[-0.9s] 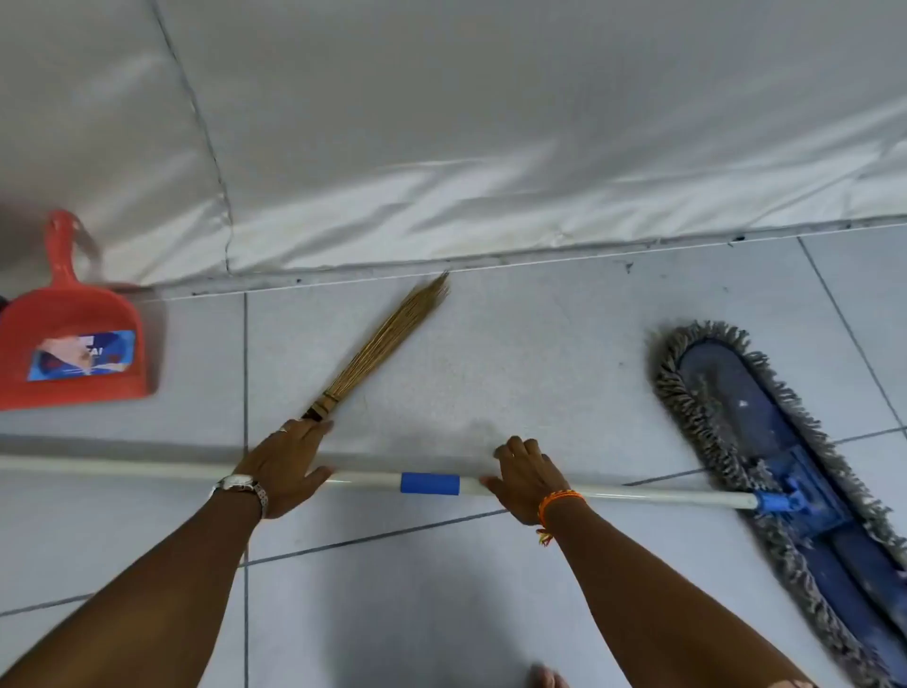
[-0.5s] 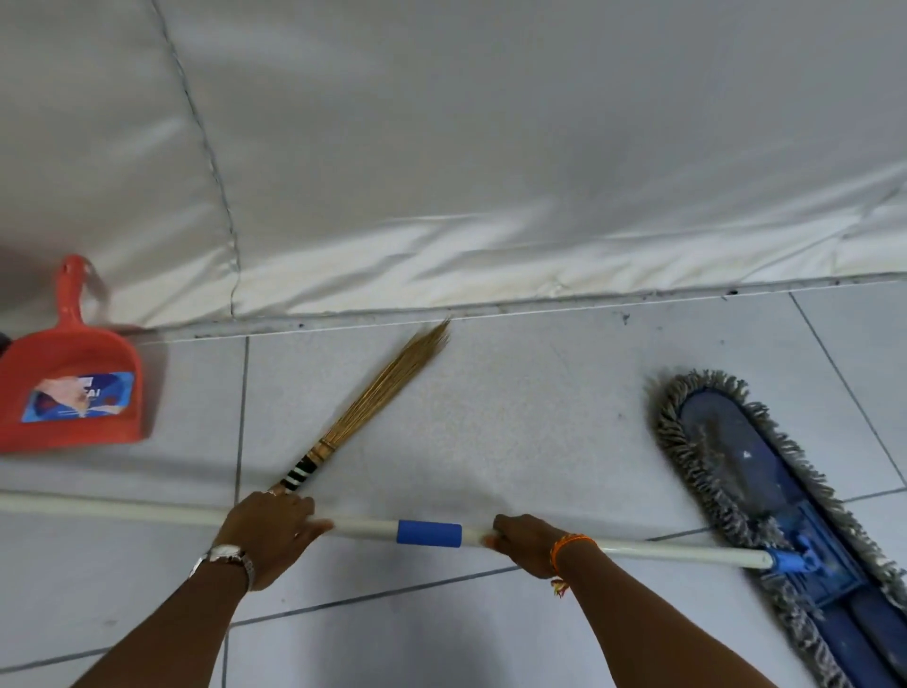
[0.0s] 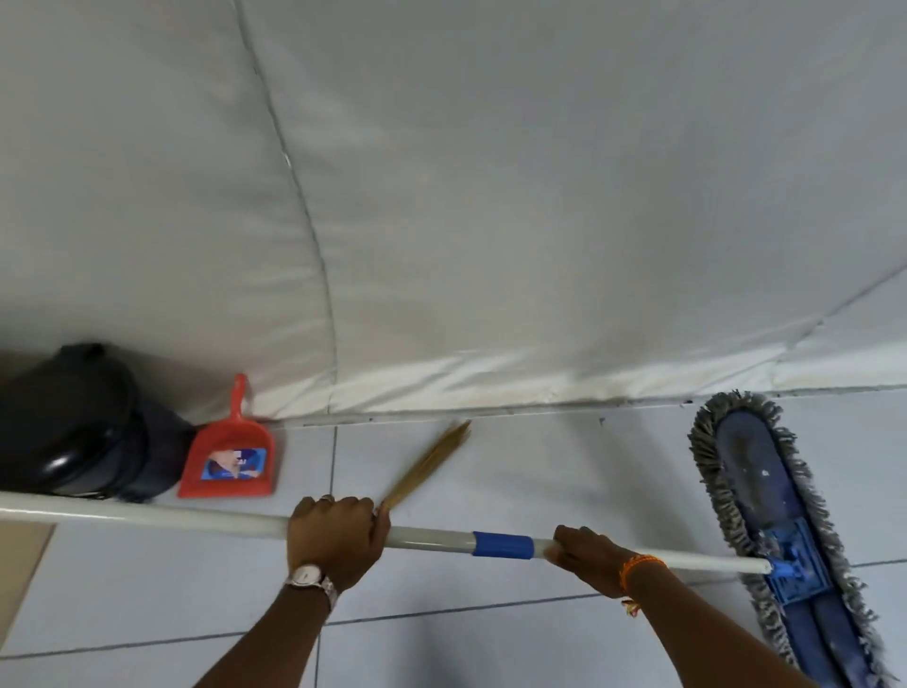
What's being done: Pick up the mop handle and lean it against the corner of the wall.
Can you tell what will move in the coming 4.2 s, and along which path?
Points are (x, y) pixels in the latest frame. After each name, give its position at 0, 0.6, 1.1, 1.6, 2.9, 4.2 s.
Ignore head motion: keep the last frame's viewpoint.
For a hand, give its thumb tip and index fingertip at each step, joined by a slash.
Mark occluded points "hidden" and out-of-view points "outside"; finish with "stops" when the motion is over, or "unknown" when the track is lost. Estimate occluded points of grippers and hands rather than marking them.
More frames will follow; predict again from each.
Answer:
blue dust mop with white handle: (503, 546) (214, 324) hidden hidden outside outside
right hand: (555, 549)/(569, 559) (408, 436)/(442, 474) unknown

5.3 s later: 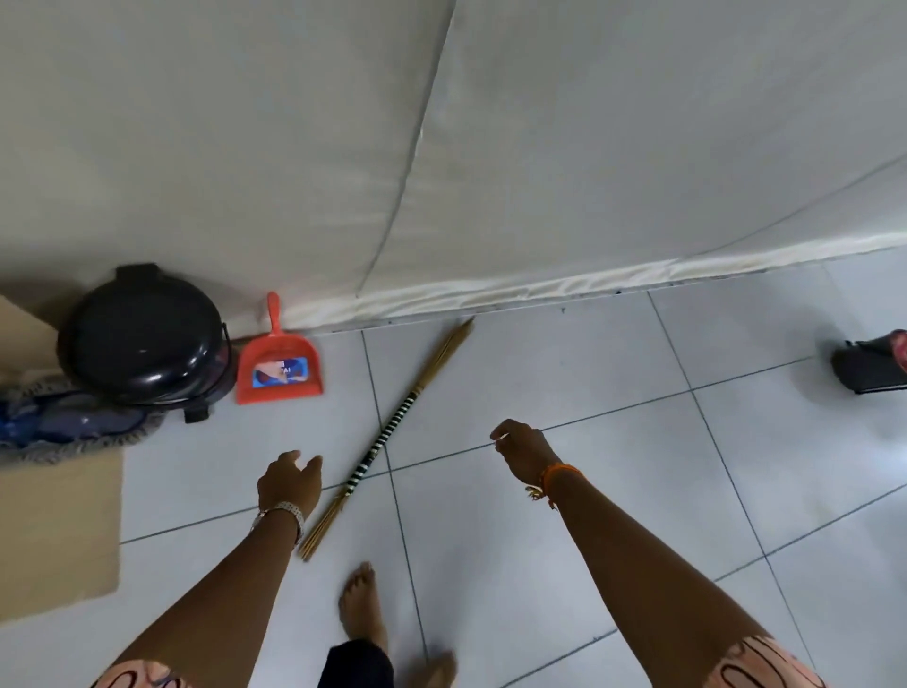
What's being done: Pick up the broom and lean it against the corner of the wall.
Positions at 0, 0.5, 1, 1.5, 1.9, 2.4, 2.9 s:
straw broom with striped handle: (384, 437) (384, 437) (395, 431) (397, 371) (343, 283) outside outside
left hand: (315, 459)/(297, 458) (359, 465)/(334, 457) (355, 483)/(350, 474) (349, 390)/(351, 372) (235, 153)/outside unknown
right hand: (509, 446)/(497, 443) (441, 401)/(430, 385) (421, 400)/(410, 393) (470, 365)/(463, 357) (426, 353)/(424, 343) outside outside

